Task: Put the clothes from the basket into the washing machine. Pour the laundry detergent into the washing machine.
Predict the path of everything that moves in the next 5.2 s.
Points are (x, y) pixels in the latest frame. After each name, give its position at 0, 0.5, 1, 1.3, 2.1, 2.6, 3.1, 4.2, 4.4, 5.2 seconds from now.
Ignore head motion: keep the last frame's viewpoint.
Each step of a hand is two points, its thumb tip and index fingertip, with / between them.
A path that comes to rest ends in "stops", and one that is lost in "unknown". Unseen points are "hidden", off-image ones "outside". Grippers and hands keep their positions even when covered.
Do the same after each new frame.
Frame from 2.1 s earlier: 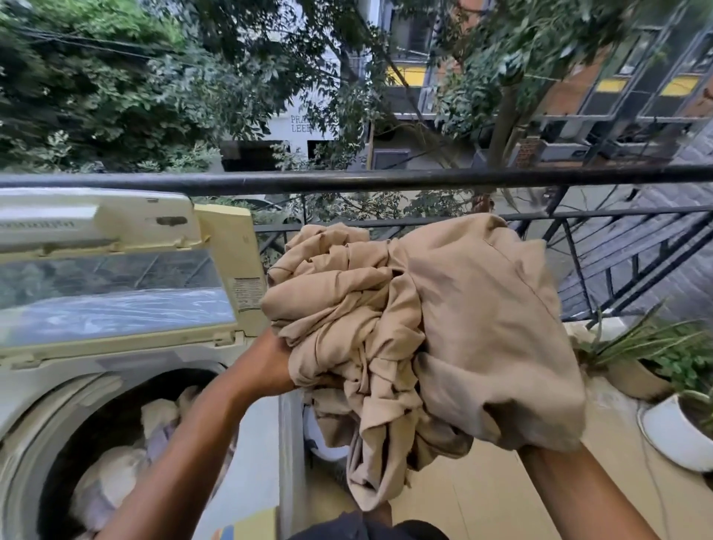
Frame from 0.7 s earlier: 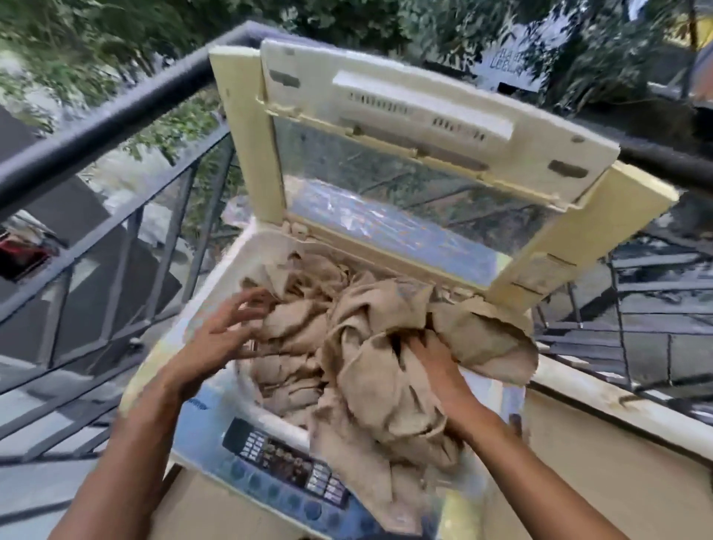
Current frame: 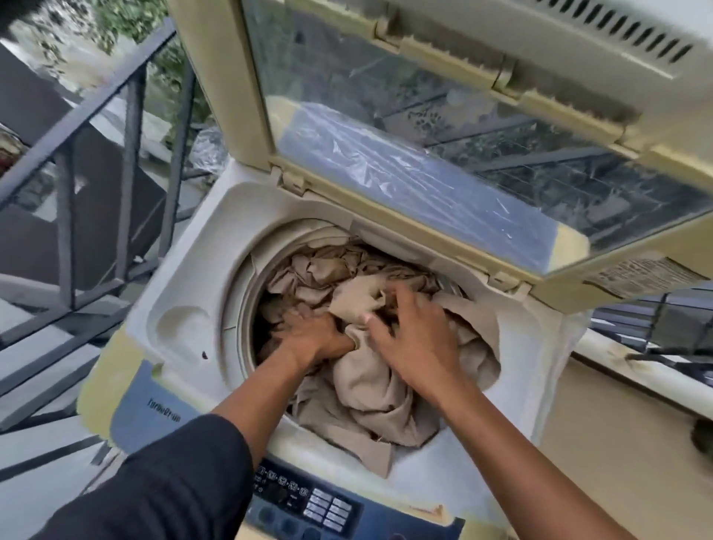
beige cloth bundle: (368, 351) (349, 343) (350, 322) (353, 328) (355, 325) (353, 344) (365, 358) stops
detergent dispenser drawer: (392, 245) (392, 245) (392, 245) (392, 245) (392, 245) (392, 245) (392, 245) (382, 261) (382, 254) (382, 254)
left hand: (359, 340)/(330, 318) (317, 389)/(308, 319) (315, 306)/(287, 287) (325, 361)/(322, 311) (333, 333)/(325, 288) (357, 337)/(343, 328) (371, 242)/(379, 246) (362, 259)/(363, 273) (351, 280)/(356, 287) (554, 415)/(560, 420)
right hand: (365, 315)/(385, 286) (359, 363)/(378, 340) (397, 289)/(426, 275) (385, 341)/(394, 317) (382, 327)/(370, 294) (385, 381)/(386, 362) (400, 274)/(394, 275) (400, 282)/(392, 288) (412, 306)/(399, 306) (658, 472)/(634, 458)

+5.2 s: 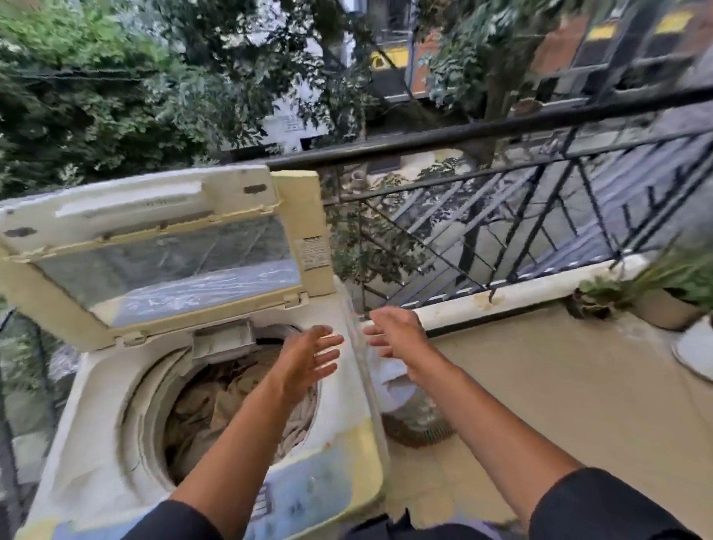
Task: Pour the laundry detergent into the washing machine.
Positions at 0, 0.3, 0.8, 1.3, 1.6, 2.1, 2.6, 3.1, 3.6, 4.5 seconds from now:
clear plastic detergent tub: hidden outside outside outside outside (688, 433) (458, 311) (236, 363) (142, 388) (137, 386)
small green scoop: hidden hidden outside outside outside (609, 442) (409, 337) (246, 388) (205, 382) (175, 362)
left hand: (326, 331)/(335, 333) (452, 342)/(461, 349) (645, 503)/(650, 514) outside outside (630, 398)/(604, 381) (412, 312)/(381, 283) (211, 367)/(191, 335) (153, 389)/(120, 347) (117, 372)/(118, 358)
right hand: (373, 316)/(365, 319) (513, 351)/(505, 356) outside outside outside (712, 478)/outside (493, 311)/(518, 314) (256, 366)/(243, 358) (220, 377)/(210, 381) (194, 368)/(181, 368)

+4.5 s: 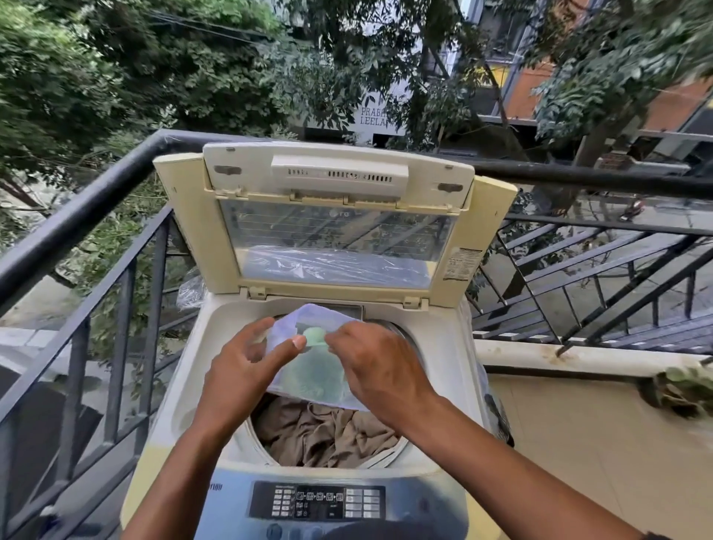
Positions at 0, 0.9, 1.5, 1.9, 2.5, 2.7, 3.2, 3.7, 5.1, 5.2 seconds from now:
clear plastic detergent tub: (317, 359) (314, 355) (316, 349) (314, 355) (293, 352) (297, 355) (295, 370) (290, 365) (289, 370) (290, 373)
small green scoop: (315, 336) (301, 377) (311, 374) (312, 370) (313, 365) (319, 366) (331, 314) (319, 314) (316, 346) (312, 362)
left hand: (300, 338)/(278, 318) (305, 339)/(279, 308) (301, 333)/(274, 307) (318, 351)/(275, 310) (276, 345)/(241, 331) (275, 349)/(247, 341) (277, 359)/(249, 359) (274, 353)/(246, 356) (273, 360)/(246, 355) (276, 364)/(247, 355)
right hand: (351, 352)/(337, 348) (327, 346)/(325, 352) (326, 356)/(318, 362) (315, 356)/(308, 359) (352, 371)/(347, 366) (358, 374)/(352, 370) (362, 323)/(358, 320) (337, 304)/(333, 310) (341, 341)/(335, 334) (335, 356)/(328, 351)

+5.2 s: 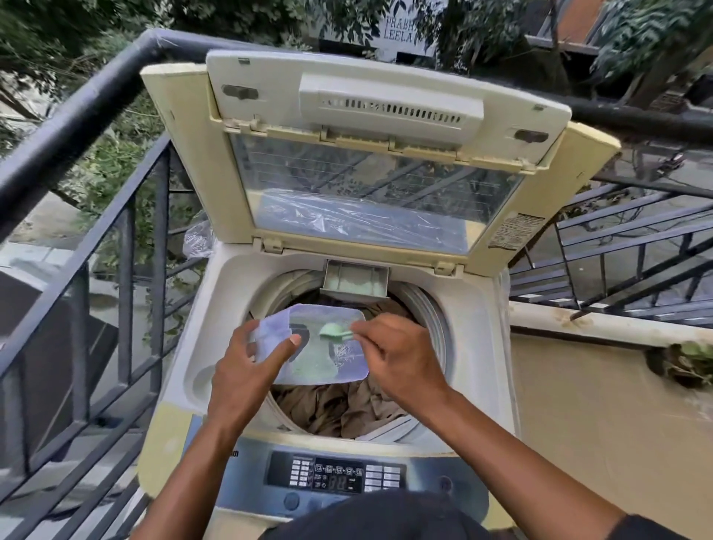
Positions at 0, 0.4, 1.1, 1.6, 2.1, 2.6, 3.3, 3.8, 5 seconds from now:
clear plastic detergent tub: (311, 345) (320, 361) (324, 360) (317, 346) (317, 334) (315, 334) (324, 341) (325, 343) (340, 350)
small green scoop: (333, 331) hidden hidden (317, 350) (353, 302) (356, 277) (354, 275) (375, 275) (327, 360)
left hand: (296, 338)/(263, 319) (302, 346)/(278, 317) (302, 345)/(270, 314) (291, 339)/(260, 314) (293, 325)/(265, 321) (296, 322)/(263, 318) (306, 331)/(271, 324) (301, 331)/(270, 328) (310, 340)/(295, 336)
right hand: (362, 332)/(354, 324) (365, 367)/(355, 367) (354, 378)/(352, 376) (361, 345)/(355, 347) (394, 312)/(390, 308) (388, 275)/(379, 275) (377, 270)/(372, 267) (398, 283)/(392, 272) (363, 345)/(357, 340)

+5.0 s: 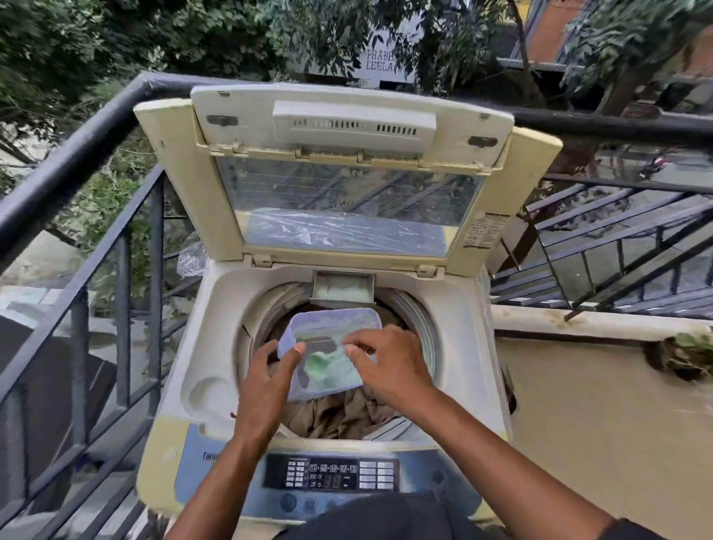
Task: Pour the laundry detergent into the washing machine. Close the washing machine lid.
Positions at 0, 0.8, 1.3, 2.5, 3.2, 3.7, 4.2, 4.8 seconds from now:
clear plastic detergent tub: (330, 353) (490, 375) outside outside outside outside hidden hidden
small green scoop: (319, 365) (449, 376) (692, 484) outside outside outside hidden hidden
left hand: (298, 342)/(286, 342) (469, 352)/(457, 340) outside outside outside (674, 475)/(693, 481) (413, 349)/(425, 346) (323, 313)/(324, 319)
right hand: (349, 343)/(344, 340) (550, 386)/(576, 430) outside outside outside outside (477, 353)/(471, 350) (370, 313)/(375, 311)

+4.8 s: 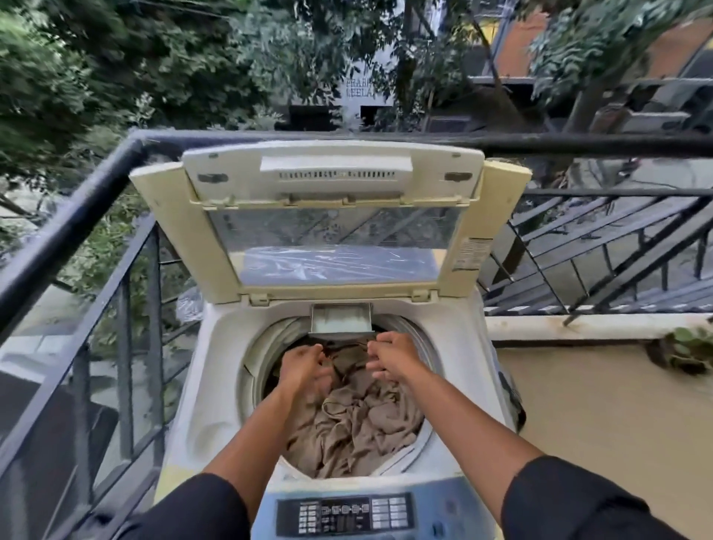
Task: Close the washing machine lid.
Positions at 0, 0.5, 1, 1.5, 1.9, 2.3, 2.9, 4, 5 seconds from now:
washing machine lid: (334, 223) (334, 223) (334, 223) (334, 223) (334, 223) (334, 223) (332, 225) (341, 308) (342, 394)
left hand: (322, 346)/(324, 352) (316, 347)/(319, 340) (318, 320)/(313, 324) (320, 311)/(323, 320) (326, 316)/(328, 321) (336, 309)/(340, 315) (323, 142)/(321, 123) (330, 323)/(317, 301) (343, 514)/(328, 476)
right hand: (369, 342)/(373, 339) (361, 338)/(362, 336) (360, 319)/(361, 324) (356, 310)/(358, 316) (363, 308)/(362, 317) (357, 292)/(361, 296) (358, 164)/(371, 144) (356, 319)/(380, 304) (395, 510)/(359, 478)

